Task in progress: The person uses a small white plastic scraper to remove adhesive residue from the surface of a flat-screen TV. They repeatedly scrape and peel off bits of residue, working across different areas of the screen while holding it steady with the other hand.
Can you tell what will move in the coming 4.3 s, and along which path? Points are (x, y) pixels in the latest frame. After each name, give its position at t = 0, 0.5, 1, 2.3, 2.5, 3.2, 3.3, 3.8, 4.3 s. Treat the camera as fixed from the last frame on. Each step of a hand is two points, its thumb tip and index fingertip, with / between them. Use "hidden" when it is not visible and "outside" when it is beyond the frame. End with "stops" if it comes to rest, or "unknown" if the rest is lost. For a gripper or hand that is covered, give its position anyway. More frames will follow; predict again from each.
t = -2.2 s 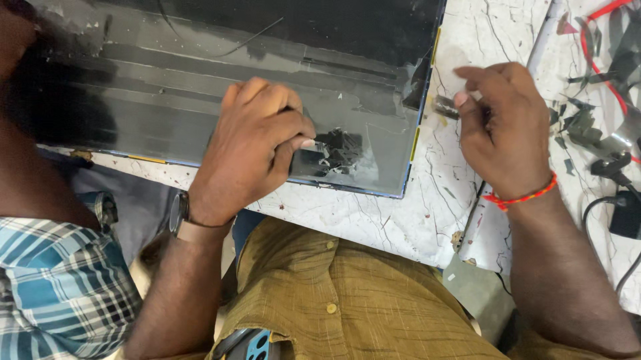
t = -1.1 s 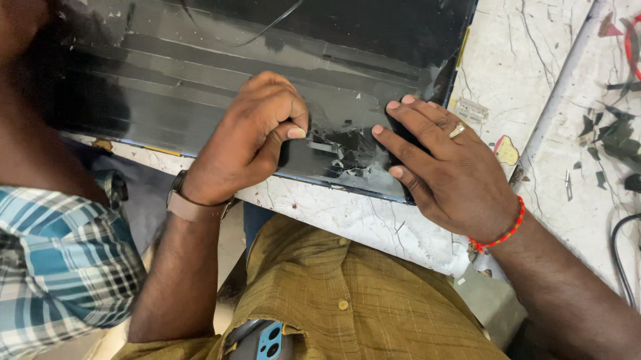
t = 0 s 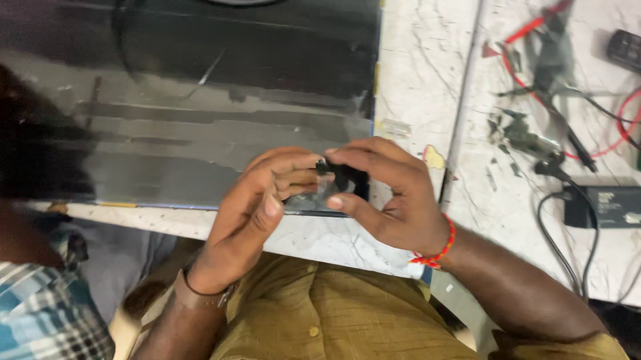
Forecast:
white metal razor blade scraper: (396, 128) (396, 128) (396, 128) (396, 128) (396, 128) (394, 128) (396, 127) (386, 125) (295, 131)
dark film scrap: (329, 168) (364, 153) (365, 139) (561, 72) (569, 89) hidden hidden hidden hidden
left hand: (274, 194)/(312, 161) (272, 192)/(318, 119) (284, 203)/(263, 133) (260, 207)/(235, 162) (258, 211)/(235, 168) (237, 224)/(228, 187) (233, 226)/(224, 187) (220, 232)/(212, 187) (210, 235)/(197, 186)
right hand: (335, 201)/(334, 159) (377, 153)/(382, 149) (376, 140)/(372, 133) (583, 77)/(578, 69) (592, 73)/(589, 62) (391, 138)/(392, 112) (392, 141)/(393, 116) (379, 135)/(373, 124) (273, 135)/(277, 134)

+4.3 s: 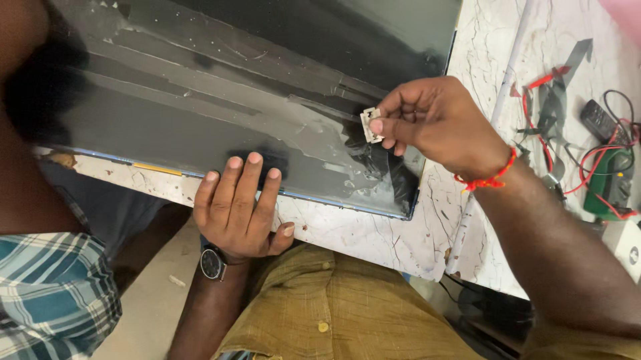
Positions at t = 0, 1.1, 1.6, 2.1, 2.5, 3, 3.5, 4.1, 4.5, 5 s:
white metal razor blade scraper: (372, 125) (307, 125) (308, 125) (302, 124) (301, 125) (298, 123) (294, 119) (284, 113) (297, 126) (310, 125)
left hand: (290, 221)/(275, 163) (275, 213)/(247, 154) (272, 212)/(246, 154) (271, 209)/(246, 158) (273, 205)/(247, 155) (272, 201)/(246, 152) (270, 203)/(248, 158) stops
right hand: (373, 126)/(374, 125) (306, 123)/(314, 129) (307, 122)/(314, 130) (302, 124)/(308, 129) (301, 123)/(306, 128) (303, 118)/(303, 124) (296, 114)/(302, 121) (295, 109)/(294, 118) (300, 122)/(305, 127) (312, 123)/(314, 125)

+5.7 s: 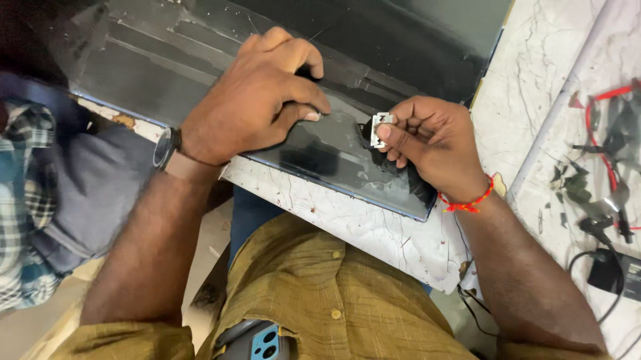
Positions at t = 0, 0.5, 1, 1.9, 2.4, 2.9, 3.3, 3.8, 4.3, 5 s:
white metal razor blade scraper: (381, 130) (383, 131) (383, 130) (383, 132) (383, 132) (388, 128) (524, 84) (475, 106) (623, 129) outside
long thin translucent film strip: (315, 105) (318, 106) (279, 82) (191, 47) (88, 6) (237, 33) (435, 68) (473, 98) (507, 93) outside
left hand: (317, 123)/(324, 114) (315, 103)/(314, 105) (279, 62)/(277, 63) outside outside unknown
right hand: (384, 128)/(386, 129) (384, 130)/(387, 133) (384, 128)/(387, 132) (385, 131)/(386, 132) (385, 131)/(387, 133) (390, 127)/(389, 126) (511, 109)/(506, 104) (434, 162)/(454, 131) (495, 119)/(507, 114) outside

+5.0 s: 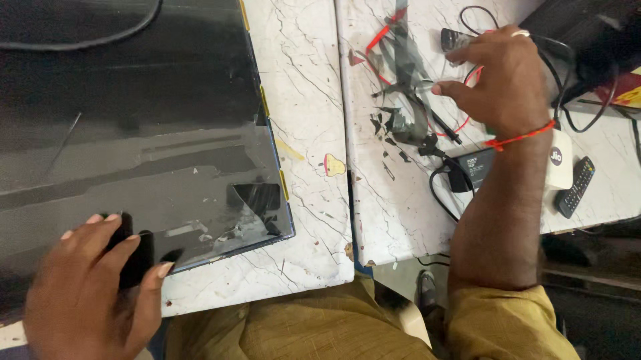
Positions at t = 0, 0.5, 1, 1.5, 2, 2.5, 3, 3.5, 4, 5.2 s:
white metal razor blade scraper: (461, 45) (287, 164) (239, 167) (214, 178) (132, 208) (111, 215) (104, 218) (100, 222) stops
left hand: (158, 265)/(125, 245) (182, 282)/(128, 248) (173, 289)/(109, 263) (164, 292)/(99, 275) (136, 289)/(65, 274) (135, 305)/(47, 281) (122, 310)/(34, 287) (133, 306)/(44, 281) (131, 301)/(47, 281) (142, 298)/(47, 287)
right hand: (439, 88)/(457, 61) (295, 176)/(272, 126) (245, 170)/(240, 165) (221, 181)/(217, 178) (135, 211)/(142, 207) (110, 215)/(120, 212) (103, 218)/(117, 213) (101, 220)/(111, 221) (105, 220)/(109, 222) (109, 215)/(113, 216)

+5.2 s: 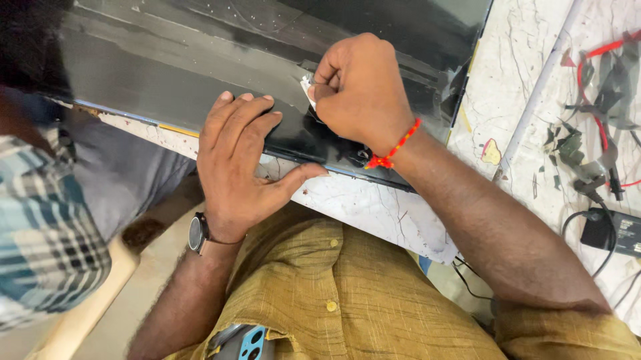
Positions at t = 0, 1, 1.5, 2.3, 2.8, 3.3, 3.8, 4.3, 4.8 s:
white metal razor blade scraper: (309, 90) (461, 116) (483, 105) (480, 107) stops
small translucent film scrap: hidden hidden hidden hidden hidden (319, 87) (295, 40) (368, 75) (613, 82)
left hand: (324, 172)/(276, 120) (320, 111)/(332, 94) (319, 106)/(326, 89) (318, 91)/(315, 92) (313, 106)/(330, 81) (318, 90)/(316, 86) (289, 38)/(286, 37) (361, 76)/(355, 65) (603, 84)/(617, 63)
right hand: (319, 89)/(322, 91) (465, 118)/(467, 118) (486, 107)/(488, 106) (483, 109)/(485, 106) (481, 109)/(484, 106) (482, 109)/(483, 107) (481, 110)/(483, 109) (486, 107)/(485, 108) (479, 114)/(480, 115)

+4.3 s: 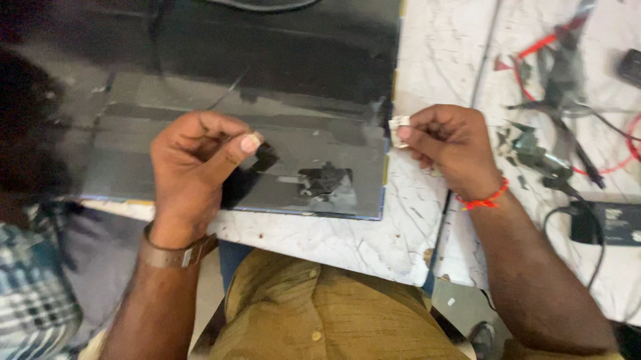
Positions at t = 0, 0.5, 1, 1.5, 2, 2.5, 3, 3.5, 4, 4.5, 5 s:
white metal razor blade scraper: (400, 131) (399, 134) hidden hidden hidden (414, 121) (350, 144) (337, 144) stops
small translucent film scrap: (257, 137) (437, 111) hidden hidden hidden hidden hidden hidden hidden hidden hidden
left hand: (251, 139)/(243, 132) (427, 115)/(428, 97) outside outside outside/(639, 76) (341, 192)/(317, 156) (313, 222)/(291, 172) stops
right hand: (403, 132)/(405, 131) (402, 138)/(404, 138) (413, 132)/(423, 106) (403, 133)/(412, 119) (425, 120)/(427, 99) (421, 115)/(426, 121) (359, 146)/(358, 141) (348, 143)/(350, 137) stops

